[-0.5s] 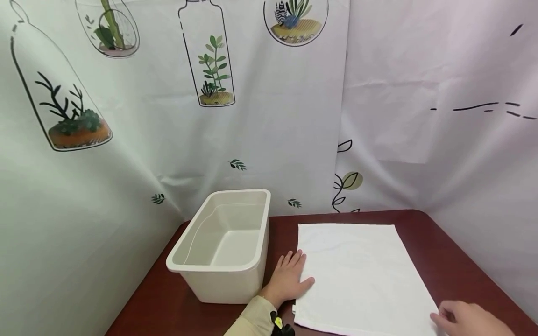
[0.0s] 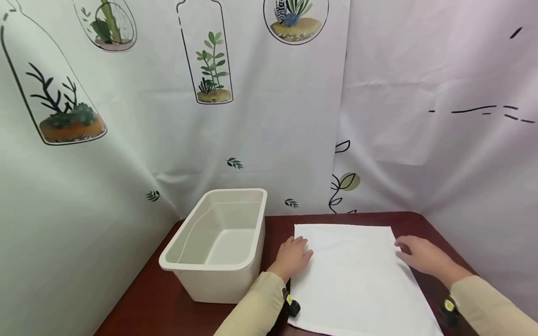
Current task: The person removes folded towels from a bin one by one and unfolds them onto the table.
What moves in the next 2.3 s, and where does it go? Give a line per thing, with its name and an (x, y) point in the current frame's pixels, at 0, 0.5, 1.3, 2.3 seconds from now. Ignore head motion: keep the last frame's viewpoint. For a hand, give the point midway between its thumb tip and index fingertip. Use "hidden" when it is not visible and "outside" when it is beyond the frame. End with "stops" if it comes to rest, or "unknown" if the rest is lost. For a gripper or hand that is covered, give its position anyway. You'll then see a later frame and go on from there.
white towel: (353, 275) (352, 272) (342, 264) hidden
right hand: (397, 256) (383, 253) (371, 244) unknown

